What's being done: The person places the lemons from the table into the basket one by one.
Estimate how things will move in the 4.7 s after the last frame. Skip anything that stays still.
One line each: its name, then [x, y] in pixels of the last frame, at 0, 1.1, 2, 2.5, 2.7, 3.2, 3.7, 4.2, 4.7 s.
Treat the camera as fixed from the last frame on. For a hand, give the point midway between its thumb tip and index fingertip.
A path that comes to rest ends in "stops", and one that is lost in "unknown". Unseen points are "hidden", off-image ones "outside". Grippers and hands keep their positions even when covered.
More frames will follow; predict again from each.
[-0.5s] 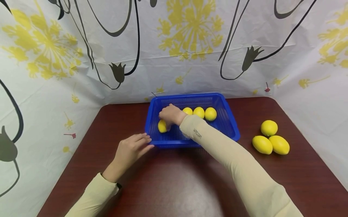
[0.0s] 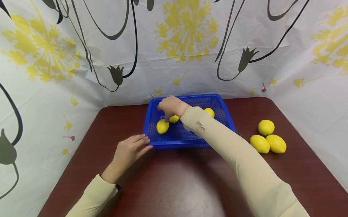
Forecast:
right hand: [165, 116] [188, 105] [227, 110] [244, 117] [250, 122] [257, 136] [258, 142] [260, 144] [260, 145]

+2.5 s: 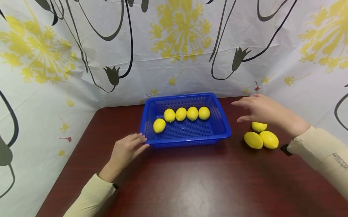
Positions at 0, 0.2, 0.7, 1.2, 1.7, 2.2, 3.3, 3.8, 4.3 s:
yellow lemon: [253, 140] [253, 140] [253, 140] [253, 140] [253, 139] [253, 139] [252, 139] [253, 137] [255, 129]
right hand: [238, 114] [243, 119] [250, 132] [252, 138] [254, 140] [254, 140] [253, 140] [255, 139] [256, 131]

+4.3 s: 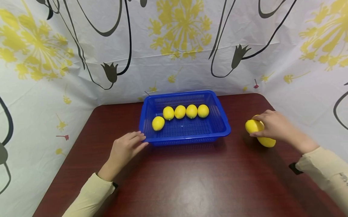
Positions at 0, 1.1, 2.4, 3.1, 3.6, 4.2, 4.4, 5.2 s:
yellow lemon: [254, 127] [254, 117] [240, 107] [218, 103] [205, 102] [191, 104] [186, 105] [174, 109]
right hand: [255, 129] [256, 119] [241, 108] [220, 104] [207, 104] [192, 107] [187, 108] [176, 112]

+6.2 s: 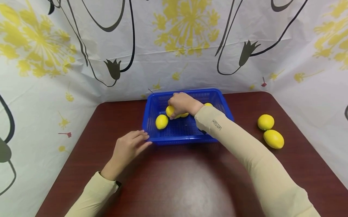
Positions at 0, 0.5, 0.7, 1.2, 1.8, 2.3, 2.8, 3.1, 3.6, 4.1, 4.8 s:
yellow lemon: [172, 112] [171, 115] [173, 118] [174, 120] [174, 121] stops
right hand: [174, 114] [172, 117] [174, 119] [175, 122] [176, 123] [175, 123] [175, 123] [176, 122] [178, 116] [183, 109] [189, 106]

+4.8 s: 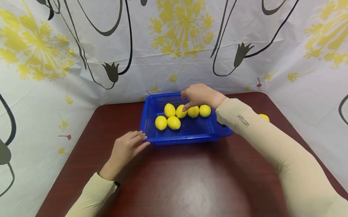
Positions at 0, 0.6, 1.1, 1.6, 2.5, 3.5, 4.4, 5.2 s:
right hand: [186, 106] [203, 104] [222, 107] [237, 108] [256, 116] [259, 122] stops

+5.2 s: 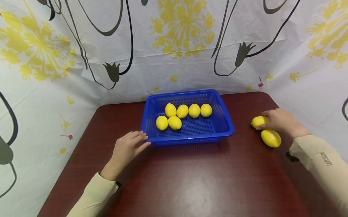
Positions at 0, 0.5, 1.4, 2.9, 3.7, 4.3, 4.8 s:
yellow lemon: [260, 122] [260, 123] [261, 120] [247, 102] [225, 99] [212, 100] [202, 102]
right hand: [261, 122] [262, 125] [265, 124] [251, 105] [227, 101] [216, 102] [204, 104]

